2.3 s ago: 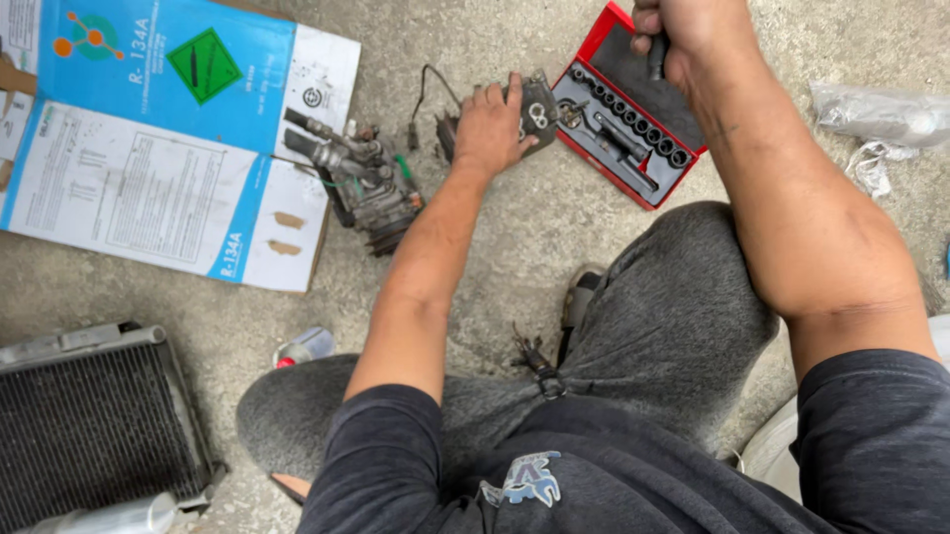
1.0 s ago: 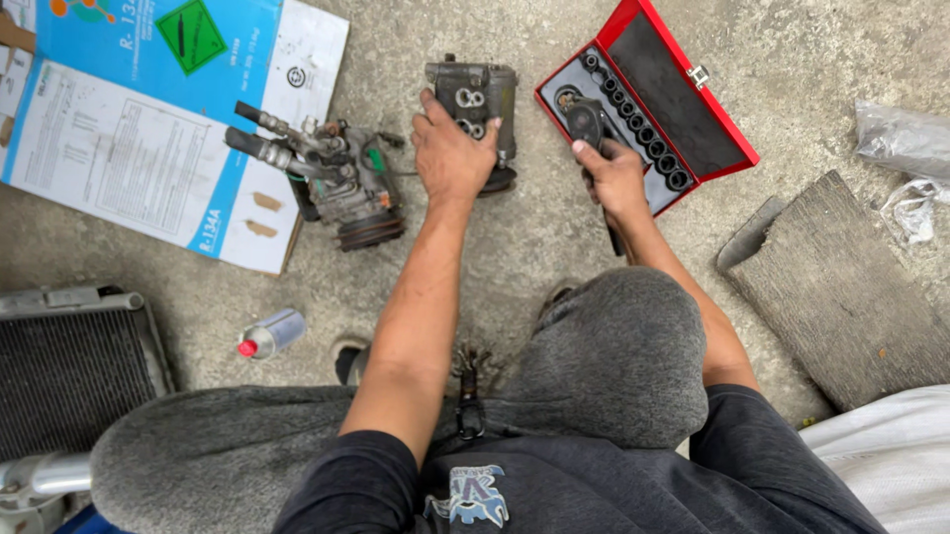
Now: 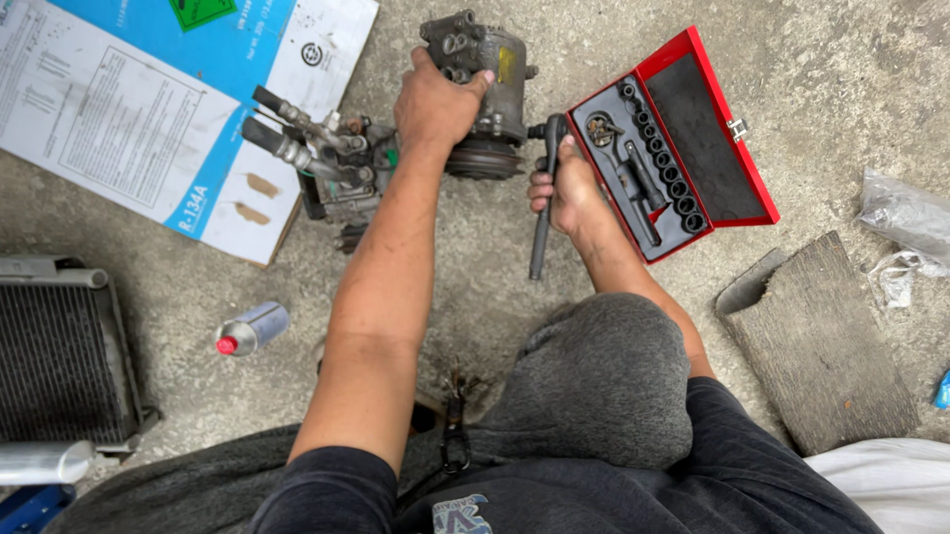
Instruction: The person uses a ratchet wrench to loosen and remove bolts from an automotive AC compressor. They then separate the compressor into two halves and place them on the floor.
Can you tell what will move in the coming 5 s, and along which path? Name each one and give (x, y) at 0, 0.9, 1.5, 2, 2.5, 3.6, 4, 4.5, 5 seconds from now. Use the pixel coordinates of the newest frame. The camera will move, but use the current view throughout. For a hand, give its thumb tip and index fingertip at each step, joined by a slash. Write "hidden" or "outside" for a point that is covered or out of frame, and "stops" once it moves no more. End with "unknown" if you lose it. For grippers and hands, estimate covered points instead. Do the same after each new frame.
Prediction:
grey AC compressor with yellow label: (484, 95) (494, 86) (504, 83) (486, 88) (468, 95) (472, 91) (474, 86) (488, 81) (475, 80)
long black ratchet wrench: (546, 190) (558, 191) (569, 183) (570, 178) (569, 162) (583, 164) (584, 151) (545, 170) (518, 163)
black socket: (537, 132) (546, 131) (556, 129) (545, 120) (527, 114) (535, 120) (535, 107) (538, 107) (521, 104)
left hand: (488, 78)/(416, 49) (508, 77)/(439, 48) (525, 74)/(459, 45) (492, 72)/(423, 52) (457, 77)/(393, 74) (463, 71)/(400, 59) (465, 63)/(402, 55) (492, 58)/(420, 37) (475, 53)/(405, 31)
right hand: (572, 136)/(547, 169) (505, 269)/(534, 265) (506, 249)/(528, 248) (508, 273)/(528, 266) (551, 193)/(575, 177) (566, 195)/(571, 184) (563, 182)/(577, 158) (541, 179)/(548, 176) (514, 171)/(515, 174)

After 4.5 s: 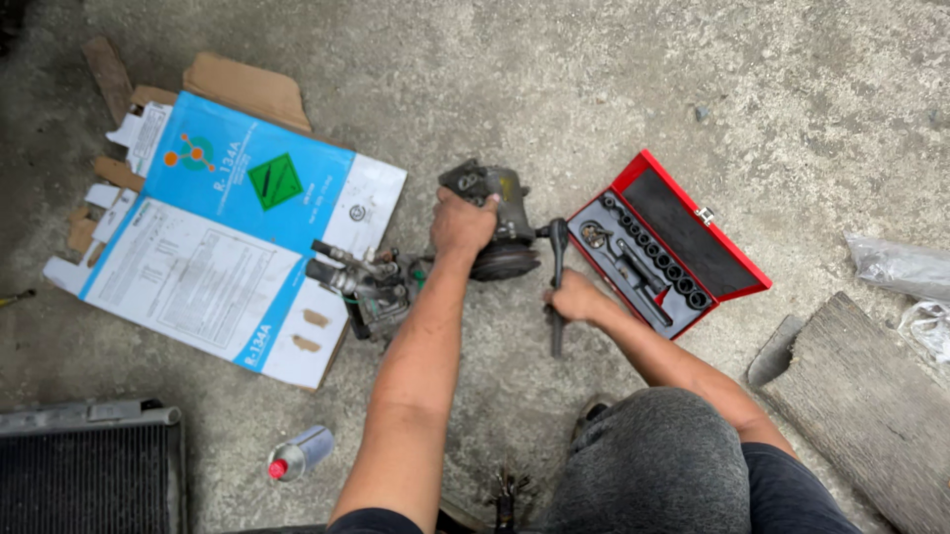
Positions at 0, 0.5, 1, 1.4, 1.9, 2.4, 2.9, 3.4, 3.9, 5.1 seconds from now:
grey AC compressor with yellow label: (496, 217) (485, 217) (485, 218) (488, 219) (495, 216) (501, 260) (494, 263) (489, 267) (503, 262) (486, 267)
long black ratchet wrench: (558, 282) (533, 279) (561, 275) (577, 266) (576, 274) (577, 318) (584, 272) (561, 268) (570, 271) (562, 269)
black socket: (542, 231) (527, 231) (531, 231) (536, 233) (543, 231) (552, 271) (551, 228) (534, 225) (544, 224) (524, 225)
left hand: (496, 200)/(438, 194) (482, 199)/(427, 192) (481, 199)/(423, 191) (484, 201)/(429, 195) (499, 203)/(440, 192) (512, 250)/(454, 241) (496, 251)/(440, 244) (492, 253)/(435, 250) (513, 251)/(455, 245) (486, 257)/(432, 255)
right hand: (556, 290)/(562, 286) (530, 286)/(532, 289) (546, 276)/(555, 268) (558, 275)/(565, 256) (560, 267)/(569, 259) (564, 307)/(569, 302) (570, 267)/(583, 244) (549, 261)/(557, 234) (559, 263)/(574, 257) (544, 396)/(554, 387)

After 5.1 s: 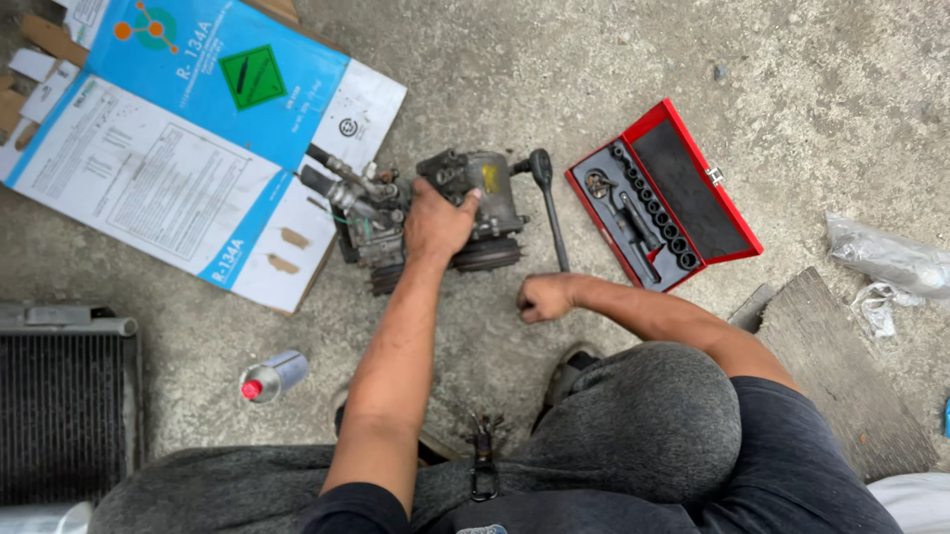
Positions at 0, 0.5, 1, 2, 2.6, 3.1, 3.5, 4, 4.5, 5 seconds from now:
long black ratchet wrench: (554, 217) (557, 205) (545, 206) (552, 212) (563, 204) (548, 208) (551, 200) (564, 209) (571, 200) (544, 214)
right hand: (520, 340)/(530, 333) (542, 276)/(553, 272) (545, 252)/(543, 238) (559, 259)/(562, 255) (564, 243)/(568, 236) (547, 249)/(550, 243) (545, 215)/(552, 221) (550, 192)/(558, 188) (554, 193)/(563, 184) (536, 196)/(542, 200)

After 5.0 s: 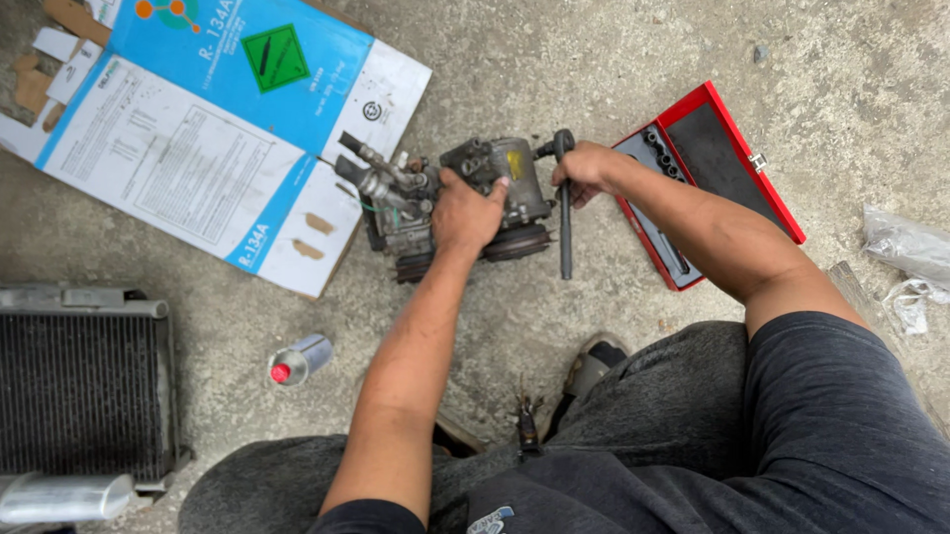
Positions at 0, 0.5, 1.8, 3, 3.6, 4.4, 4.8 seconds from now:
long black ratchet wrench: (566, 200) (592, 179) (553, 198) (587, 202) (611, 229) (627, 236) (627, 271)
black socket: (545, 150) (539, 151) (540, 146) (556, 146) (573, 188) (576, 206) (590, 235)
right hand: (558, 182)/(563, 185) (562, 163)/(571, 145) (539, 175)/(544, 182) (576, 166)/(592, 148) (591, 171)/(584, 193) (588, 184)/(593, 208) (596, 237)/(599, 241)

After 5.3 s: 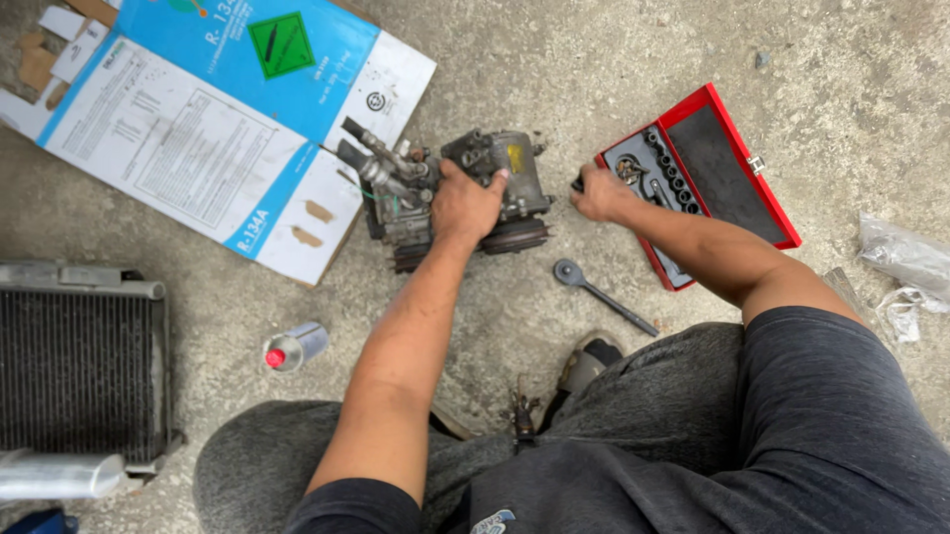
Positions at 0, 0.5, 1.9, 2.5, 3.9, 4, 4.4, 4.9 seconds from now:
black socket: (579, 184) (549, 144) stops
right hand: (572, 194)/(586, 178) (546, 136)/(554, 143) (542, 145)/(547, 137) (537, 142)/(549, 143) (538, 151)/(546, 145) (541, 155)/(544, 139) (548, 149)/(545, 130) (542, 142)/(552, 144)

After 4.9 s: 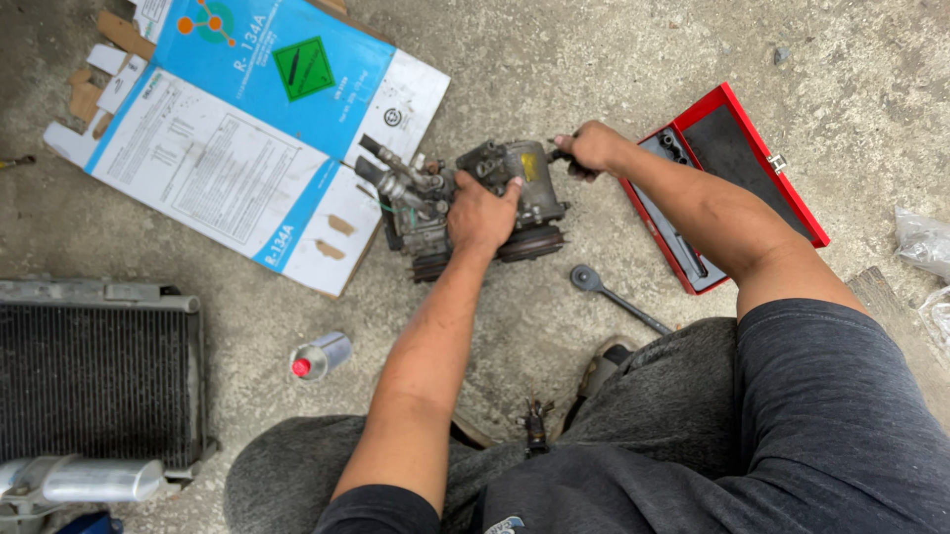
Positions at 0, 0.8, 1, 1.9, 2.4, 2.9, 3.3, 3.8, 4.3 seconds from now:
black socket: (561, 151) (561, 151) (561, 146) (564, 152) (564, 150) (569, 146) (576, 138) (580, 144) (569, 156)
right hand: (557, 149)/(567, 150) (559, 154)/(558, 135) (560, 155)/(563, 142) (566, 152)/(570, 146) (569, 146)/(577, 140) (567, 156)/(569, 136) (562, 146)/(573, 144) (583, 151)/(580, 137) (559, 160)/(574, 155)

